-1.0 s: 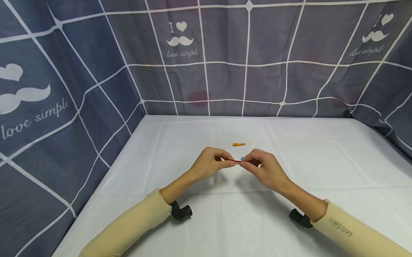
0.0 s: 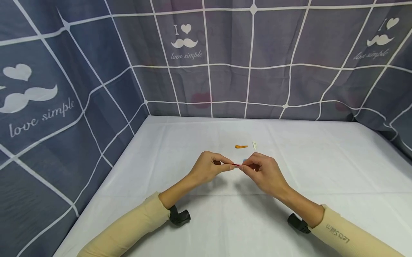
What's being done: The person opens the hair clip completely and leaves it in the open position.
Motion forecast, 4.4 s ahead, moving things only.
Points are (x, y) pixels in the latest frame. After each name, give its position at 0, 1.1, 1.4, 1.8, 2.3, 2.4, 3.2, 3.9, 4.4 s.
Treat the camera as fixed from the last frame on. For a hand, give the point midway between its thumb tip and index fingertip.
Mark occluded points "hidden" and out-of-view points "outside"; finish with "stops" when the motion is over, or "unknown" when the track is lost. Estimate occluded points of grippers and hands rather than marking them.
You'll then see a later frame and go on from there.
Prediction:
red hair clip: (236, 165) (235, 164) (234, 166) (233, 166) (231, 167) (231, 167) (227, 157) (226, 162) (226, 162)
left hand: (234, 168) (233, 167) (232, 168) (229, 169) (227, 170) (227, 170) (223, 159) (222, 164) (222, 163)
right hand: (240, 170) (239, 170) (237, 170) (237, 169) (236, 172) (236, 173) (232, 161) stops

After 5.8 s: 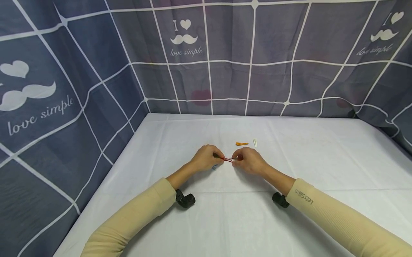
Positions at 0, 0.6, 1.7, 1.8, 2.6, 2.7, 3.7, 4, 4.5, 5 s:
left hand: (223, 161) (223, 161) (235, 145) stops
right hand: (233, 162) (233, 163) (247, 147) (247, 146) (246, 145) (246, 145) (247, 148) (247, 149) (246, 150) (243, 146)

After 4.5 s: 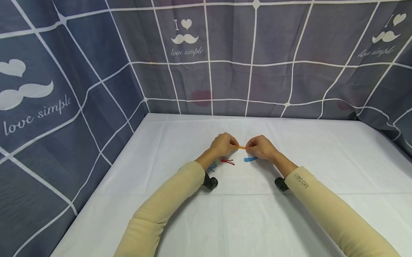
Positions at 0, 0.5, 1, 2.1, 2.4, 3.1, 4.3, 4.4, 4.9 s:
orange hair clip: (242, 147) (241, 144) (238, 152) (236, 169) (235, 168) (235, 170) stops
left hand: (237, 148) (237, 146) (234, 155) (231, 171) (231, 171) (230, 173) stops
right hand: (247, 151) (244, 147) (240, 155) (237, 173) (237, 173) (237, 174) stops

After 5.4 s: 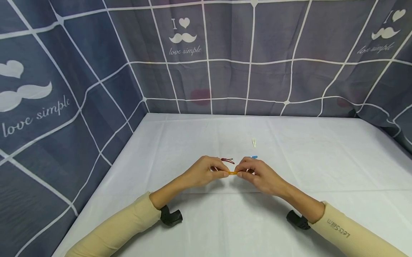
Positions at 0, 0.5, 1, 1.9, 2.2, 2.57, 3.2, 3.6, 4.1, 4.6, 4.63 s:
orange hair clip: (232, 173) (232, 169) (231, 167) (227, 164) (226, 165) (226, 165) (226, 168) stops
left hand: (228, 177) (227, 173) (226, 171) (221, 168) stops
right hand: (234, 176) (233, 173) (234, 170) (230, 166) (231, 168) (230, 169) (231, 171) stops

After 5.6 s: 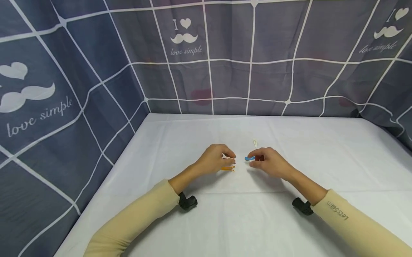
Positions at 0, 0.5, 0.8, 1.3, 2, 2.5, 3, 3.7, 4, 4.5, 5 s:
left hand: (234, 161) (244, 157) (245, 158) (245, 159) (245, 160) (245, 159) (246, 158) (244, 160) (245, 162) (242, 167) (242, 169)
right hand: (248, 162) (257, 155) (257, 158) (257, 160) (257, 161) (257, 162) (256, 162) (250, 160) (251, 162) (249, 169) (248, 170)

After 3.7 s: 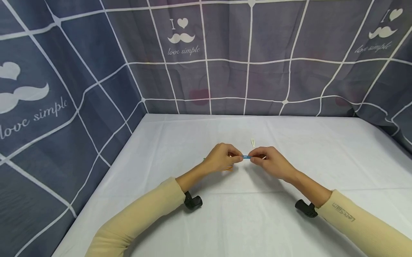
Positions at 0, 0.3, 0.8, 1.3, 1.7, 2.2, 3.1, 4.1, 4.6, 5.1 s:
bright blue hair clip: (247, 157) (247, 159) (245, 164) (245, 166) (247, 166) (247, 167) (248, 170) (248, 170) (247, 169) (245, 162)
left hand: (242, 160) (243, 162) (241, 167) (240, 169) (242, 169) (243, 171) (243, 174) (244, 173) (243, 173) (240, 165)
right hand: (249, 160) (249, 162) (247, 169) (247, 170) (248, 171) (248, 171) (249, 174) (250, 175) (250, 171) (249, 166)

